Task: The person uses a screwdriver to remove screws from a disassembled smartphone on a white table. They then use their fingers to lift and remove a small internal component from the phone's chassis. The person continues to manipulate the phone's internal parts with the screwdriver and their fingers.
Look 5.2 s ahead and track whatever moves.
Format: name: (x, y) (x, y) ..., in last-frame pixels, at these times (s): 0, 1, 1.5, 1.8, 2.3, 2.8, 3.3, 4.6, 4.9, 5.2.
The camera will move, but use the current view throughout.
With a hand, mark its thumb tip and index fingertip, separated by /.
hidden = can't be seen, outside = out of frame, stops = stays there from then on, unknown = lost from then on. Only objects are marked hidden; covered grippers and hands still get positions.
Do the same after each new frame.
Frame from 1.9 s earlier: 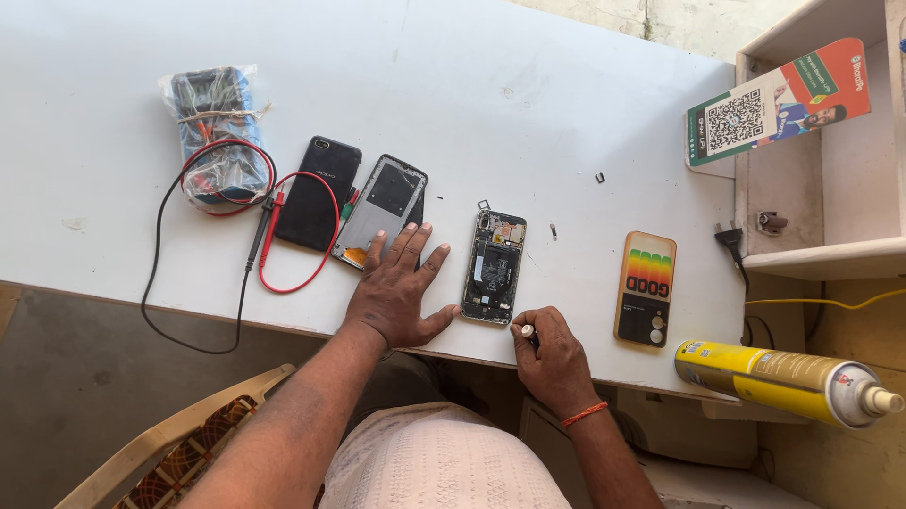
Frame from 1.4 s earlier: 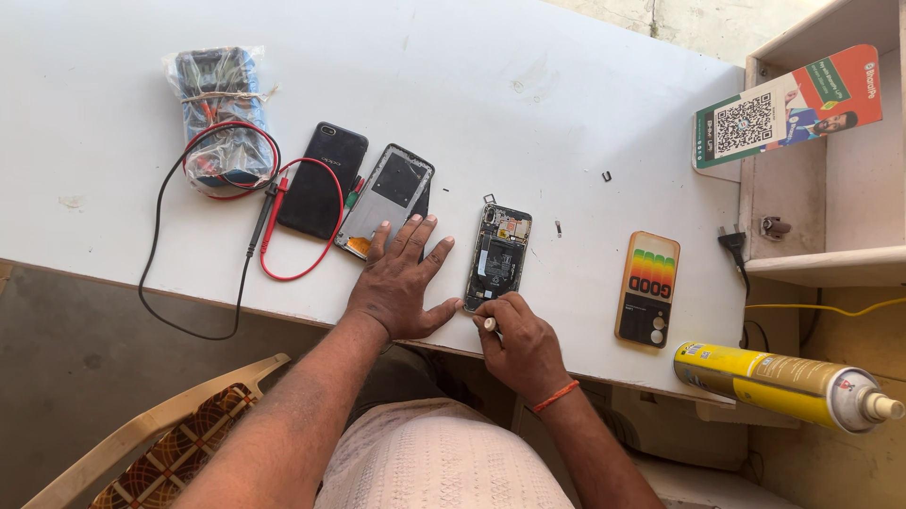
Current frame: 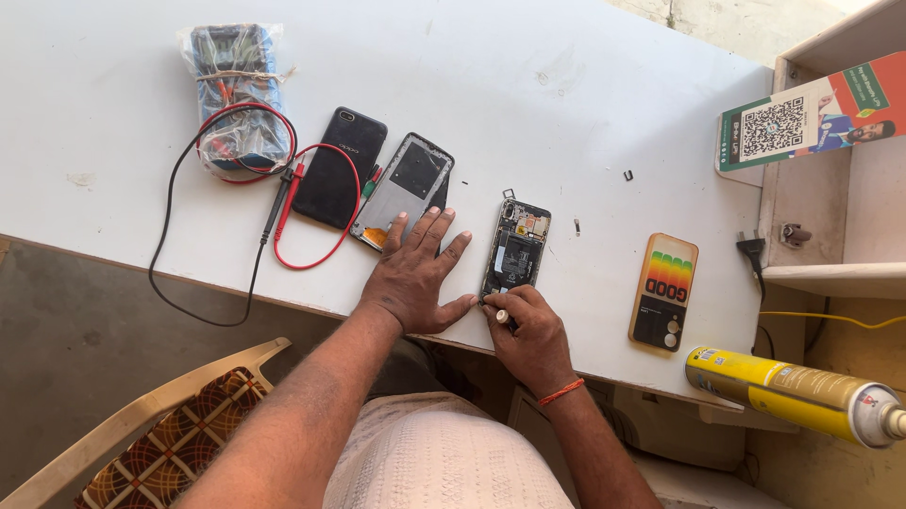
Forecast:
small blue-handled screwdriver: (504, 318) (541, 314) (531, 304) (519, 309) (518, 308) (517, 308) (518, 309) (493, 296) stops
right hand: (485, 312)/(488, 301) (522, 307)/(523, 287) (544, 304)/(549, 291) (529, 312)/(534, 302) (525, 312)/(531, 303) (523, 312)/(527, 304) (523, 314)/(527, 304) (479, 301)/(491, 281) (467, 301)/(469, 291) (481, 307)/(477, 282)

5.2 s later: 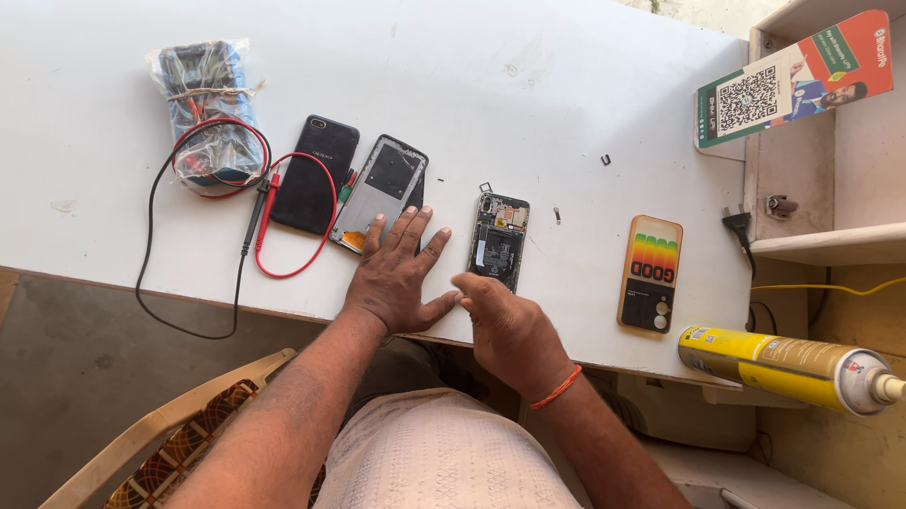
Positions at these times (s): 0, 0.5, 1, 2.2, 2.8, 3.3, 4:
right hand: (466, 303)/(459, 278) (466, 301)/(490, 262) (466, 292)/(478, 277) (471, 298)/(481, 276) (479, 305)/(484, 277) (470, 301)/(494, 280) (462, 299)/(484, 281)

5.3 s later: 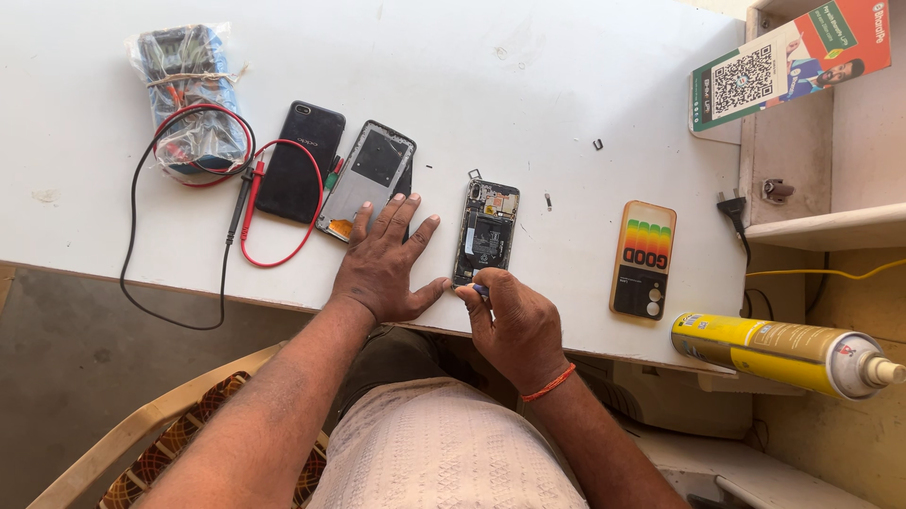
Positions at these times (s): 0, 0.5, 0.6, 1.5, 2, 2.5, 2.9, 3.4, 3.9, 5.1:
small blue-handled screwdriver: (480, 290) (607, 227) (593, 219) (568, 217) (559, 233) (549, 240) (547, 247) (548, 227) (520, 211) (515, 203)
small narrow metal phone bracket: (548, 202) (548, 202) (548, 202) (539, 201) (523, 212) (515, 213) (501, 217) (507, 211) hidden hidden
right hand: (459, 290)/(479, 282) (586, 228)/(591, 203) (578, 217)/(579, 204) (546, 210)/(548, 215) (527, 222)/(538, 225) (527, 216)/(526, 211) (528, 214)/(525, 215) (518, 208)/(519, 207) (489, 214)/(491, 215) (488, 212)/(497, 218)

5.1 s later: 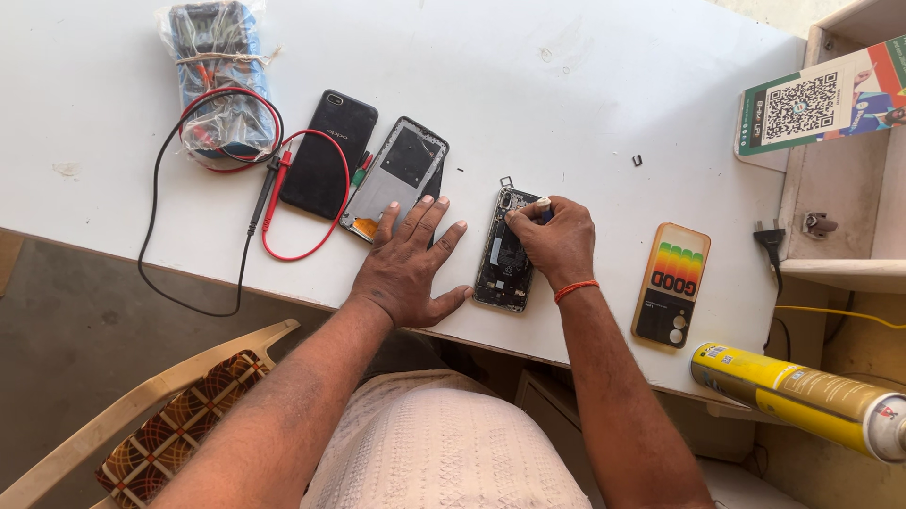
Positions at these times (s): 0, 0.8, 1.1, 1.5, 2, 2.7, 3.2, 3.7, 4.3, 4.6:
small blue-handled screwdriver: (539, 211) (549, 209) (544, 208) (541, 207) (548, 215) (522, 217) (522, 216) (514, 223) (523, 209) (519, 207)

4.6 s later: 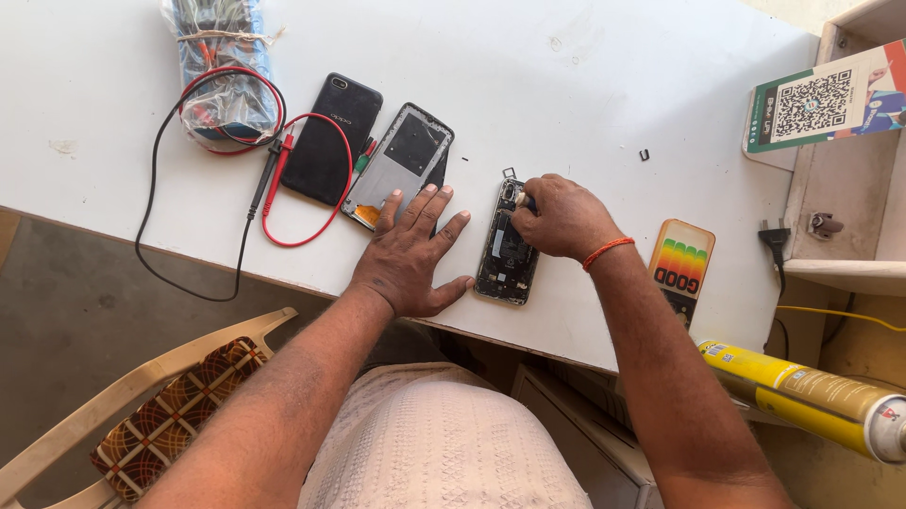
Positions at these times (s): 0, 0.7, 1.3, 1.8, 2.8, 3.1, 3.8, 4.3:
small blue-handled screwdriver: (522, 199) (521, 197) (515, 197) (526, 204) (530, 229) (517, 224) (533, 249) (528, 244)
left hand: (468, 281)/(465, 215) (470, 282)/(466, 216) (480, 289)/(473, 220) (478, 291)/(471, 219) (472, 290)/(463, 218) (468, 282)/(466, 222) (490, 227)/(478, 230) (474, 215)/(466, 222)
right hand: (525, 213)/(532, 219) (525, 211)/(534, 214) (526, 211)/(530, 212) (523, 212)/(522, 208) (519, 229)/(522, 211) (514, 223)/(515, 218) (524, 240)/(526, 232) (514, 236)/(531, 218)

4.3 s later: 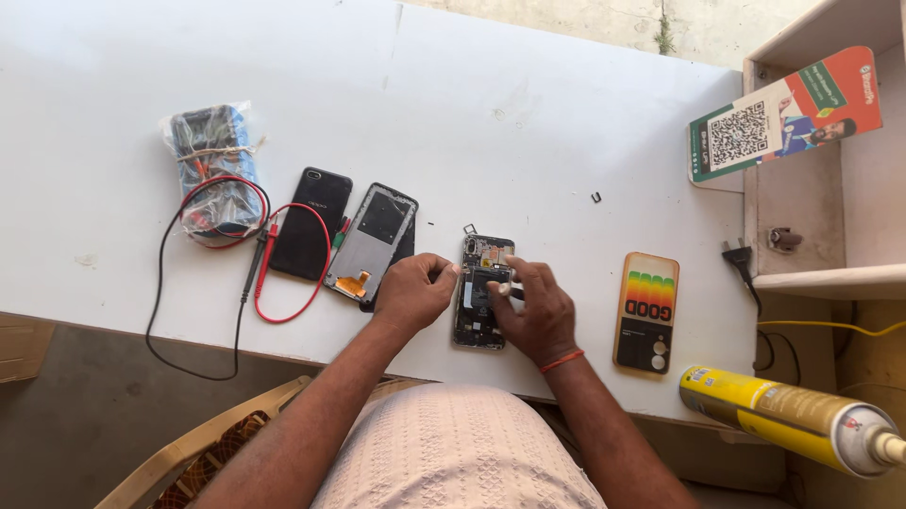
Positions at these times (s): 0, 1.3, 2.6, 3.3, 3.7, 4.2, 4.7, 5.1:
small blue-handled screwdriver: (508, 290) (505, 284) (499, 296) (499, 297) (495, 297) (488, 299) (488, 293) (491, 287)
right hand: (495, 284)/(507, 265) (502, 277)/(505, 261) (501, 300)/(475, 262) (505, 300)/(478, 264) (501, 302)/(480, 264) (497, 303)/(481, 262) (491, 299)/(478, 262) (487, 292)/(479, 257)

